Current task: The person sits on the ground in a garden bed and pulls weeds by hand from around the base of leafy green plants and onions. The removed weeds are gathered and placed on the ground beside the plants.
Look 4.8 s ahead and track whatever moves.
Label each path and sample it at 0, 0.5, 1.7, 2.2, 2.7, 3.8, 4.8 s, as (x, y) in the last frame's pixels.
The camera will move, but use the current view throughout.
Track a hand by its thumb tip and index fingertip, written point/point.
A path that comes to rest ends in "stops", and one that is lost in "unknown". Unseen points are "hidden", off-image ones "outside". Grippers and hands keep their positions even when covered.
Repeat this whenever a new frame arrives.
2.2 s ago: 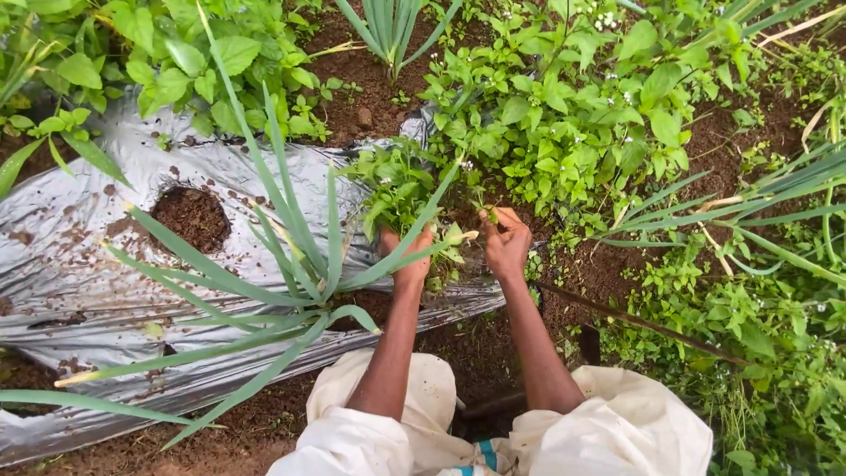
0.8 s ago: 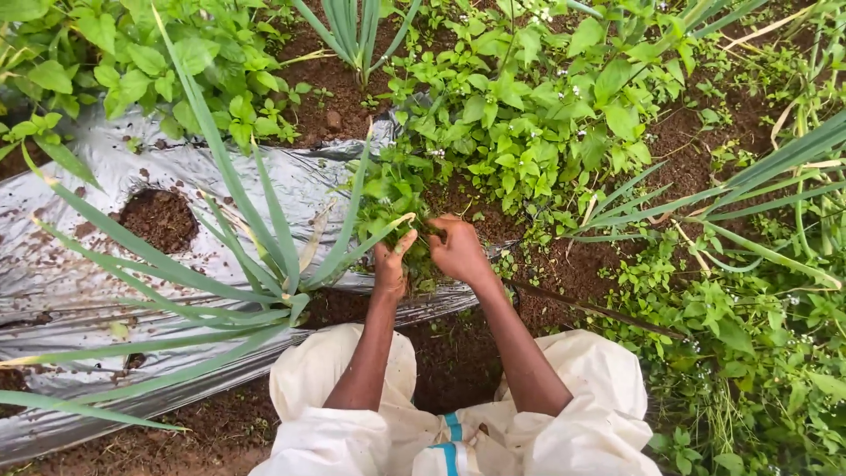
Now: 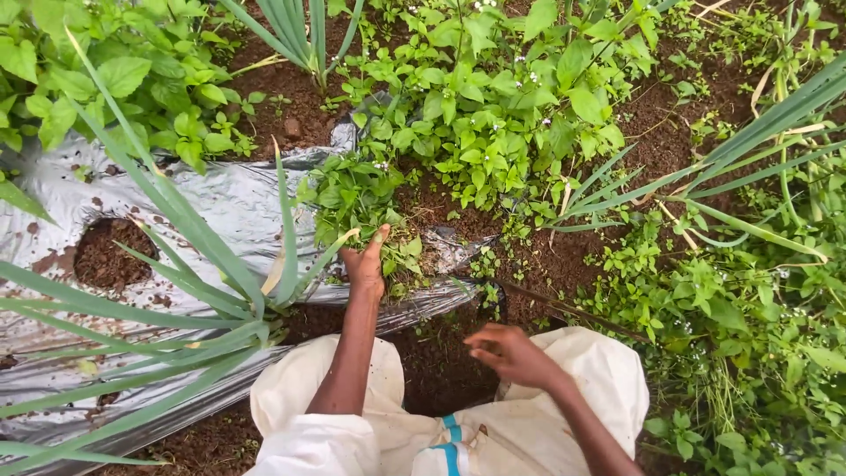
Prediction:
large bundle of leafy weeds: (354, 205) (351, 196) (393, 199) (402, 192) (407, 198) (398, 193) (401, 195)
left hand: (388, 227)/(349, 244) (382, 222)/(352, 224) (428, 226)/(384, 225) (430, 221)/(392, 212) (425, 246)/(401, 217) (421, 241)/(401, 216) (429, 238)/(399, 216)
right hand: (476, 357)/(466, 352) (482, 218)/(493, 190) (479, 325)/(474, 330) (433, 240)/(429, 244) (435, 229)/(432, 209) (464, 202)/(468, 188) (485, 198)/(488, 181)

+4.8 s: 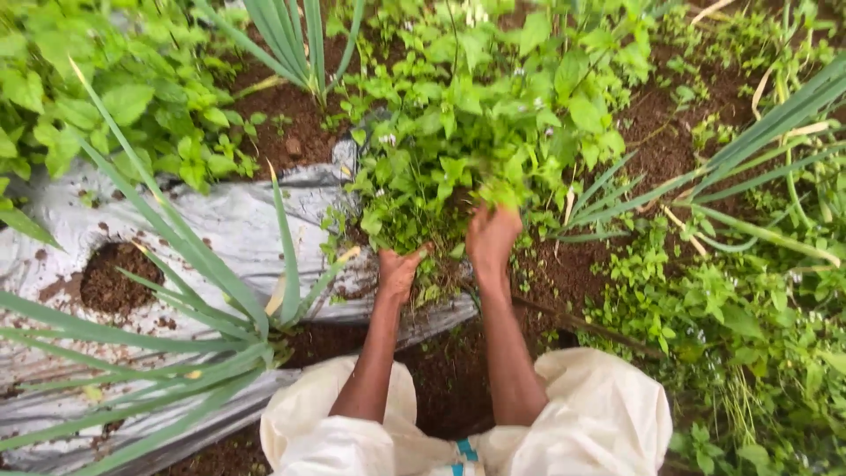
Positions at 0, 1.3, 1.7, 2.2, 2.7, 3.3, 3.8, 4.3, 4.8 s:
large bundle of leafy weeds: (400, 212) (372, 200) (309, 212) (314, 230) stops
long dark machete: (582, 325) (582, 325) (582, 325) (582, 325) (530, 312) (549, 311) (572, 309) stops
small bunch of flowering weeds: hidden hidden hidden hidden hidden hidden hidden (497, 188) (474, 176)
left hand: (430, 254)/(399, 232) (384, 217)/(377, 226) (340, 233)/(302, 244) (399, 281)/(355, 267) (389, 223)/(378, 209) (396, 229)/(393, 220) (481, 190)/(472, 172) (463, 190)/(465, 181) (464, 179)/(460, 175)
right hand: (484, 213)/(487, 196) (415, 252)/(414, 244) (423, 305)/(419, 292) (445, 345)/(443, 339) (454, 363)/(462, 363) (471, 331)/(493, 341) (518, 223)/(507, 221) (502, 222)/(508, 203) (506, 203)/(497, 190)

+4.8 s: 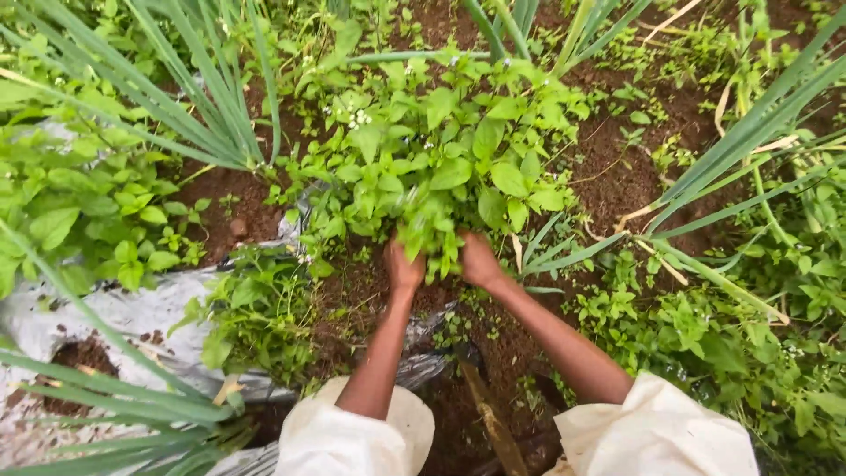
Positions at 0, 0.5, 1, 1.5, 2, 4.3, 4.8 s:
small bunch of flowering weeds: (428, 227) (430, 249) (428, 244) (415, 244) (407, 233) (427, 256) (432, 255)
left hand: (421, 229)/(419, 225) (424, 244)/(418, 234) (420, 236)/(429, 230) (430, 235)/(435, 228) (431, 239)/(433, 229) (421, 266)/(424, 254) (424, 265)/(426, 254)
right hand: (451, 262)/(445, 247) (447, 247)/(449, 241) (433, 237)/(444, 239) (450, 220)/(467, 234) (438, 255)/(436, 228) unknown

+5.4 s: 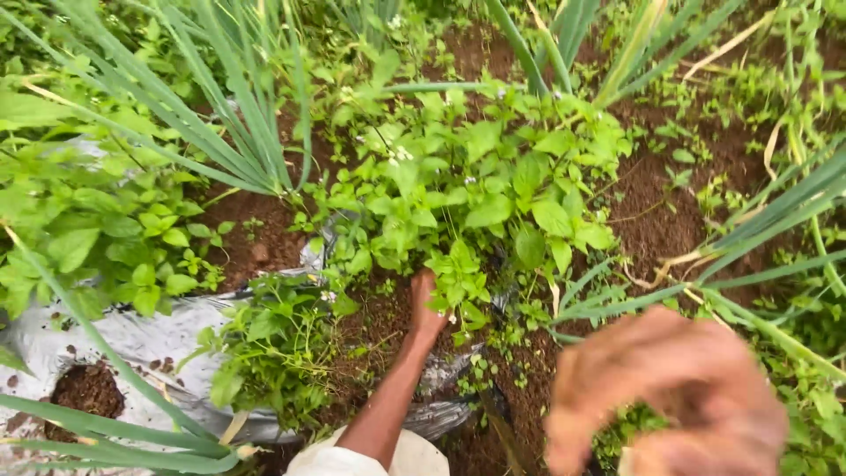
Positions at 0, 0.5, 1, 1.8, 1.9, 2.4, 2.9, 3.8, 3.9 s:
small bunch of flowering weeds: (459, 280) (471, 270) (452, 279) (450, 290) (448, 289) (439, 284) (442, 279) (457, 249) (453, 242)
left hand: (442, 290)/(445, 277) (447, 288)/(449, 276) (444, 287)/(447, 276) (447, 282)/(448, 278) (446, 283)/(447, 282) (442, 291)/(448, 290) (444, 291)/(451, 280) (439, 273)/(447, 268) (440, 274)/(450, 267)
right hand: (644, 425)/(593, 425) (508, 317)/(505, 321) (479, 279)/(467, 259) (480, 274)/(473, 264) (476, 278)/(475, 258) (477, 267)/(473, 280) (477, 274)/(475, 292) (460, 275)/(472, 294) (461, 281)/(479, 302)

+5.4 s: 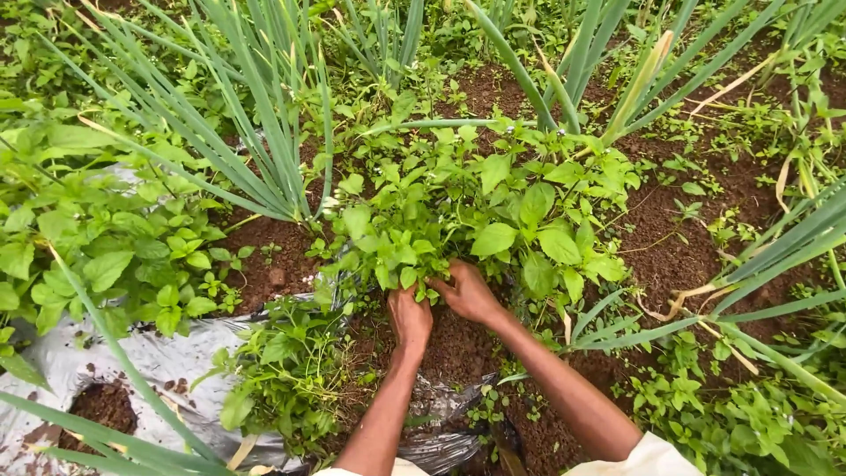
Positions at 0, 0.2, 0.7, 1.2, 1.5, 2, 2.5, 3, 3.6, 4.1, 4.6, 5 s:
small bunch of flowering weeds: (407, 251) (412, 250) (457, 224) (414, 223) (394, 252) (417, 237) (461, 216) (471, 224) (431, 253) (417, 247) (438, 249) (432, 283)
left hand: (424, 301)/(421, 286) (424, 301)/(424, 286) (440, 281)/(438, 266) (412, 282)/(408, 257) (418, 285)/(414, 265) (424, 283)/(429, 269) (442, 282)/(447, 259) (424, 283)/(428, 262) (399, 291)/(378, 261) (397, 284)/(400, 287) (406, 314)/(416, 316) (426, 314)/(427, 311)
right hand: (422, 279)/(446, 295) (433, 278)/(453, 299) (471, 261)/(478, 284) (430, 265)/(444, 264) (430, 269)/(428, 274) (443, 286)/(447, 298) (459, 274)/(473, 297) (457, 278)/(480, 302) (445, 297)/(455, 300) (435, 292)/(446, 289) (465, 293)/(468, 285) (461, 316)/(449, 298)

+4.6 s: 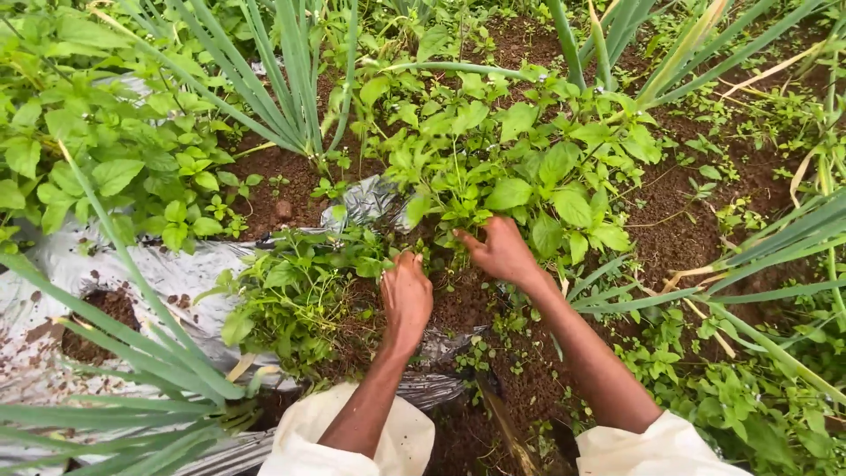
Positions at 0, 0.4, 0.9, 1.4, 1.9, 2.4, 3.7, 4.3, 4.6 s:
small bunch of flowering weeds: (449, 201) (441, 233) (406, 257) (406, 288) (412, 276) (411, 248) (366, 285) stops
pale green weed sprig: hidden hidden hidden (390, 246) (385, 235) (374, 232) (334, 315) stops
left hand: (411, 261)/(419, 265) (430, 263)/(431, 261) (397, 272)/(392, 261) (369, 229)/(322, 201) (383, 252)/(392, 241) (392, 242)/(369, 238) (510, 331)/(526, 288) (511, 324)/(513, 311) (520, 309)/(517, 304)
right hand: (471, 248)/(475, 241) (465, 268)/(455, 250) (427, 290)/(433, 266) (450, 301)/(441, 294) (451, 298)/(440, 289) (427, 271)/(438, 278) (631, 334)/(624, 331) (494, 339)/(504, 321) (509, 324)/(504, 319)

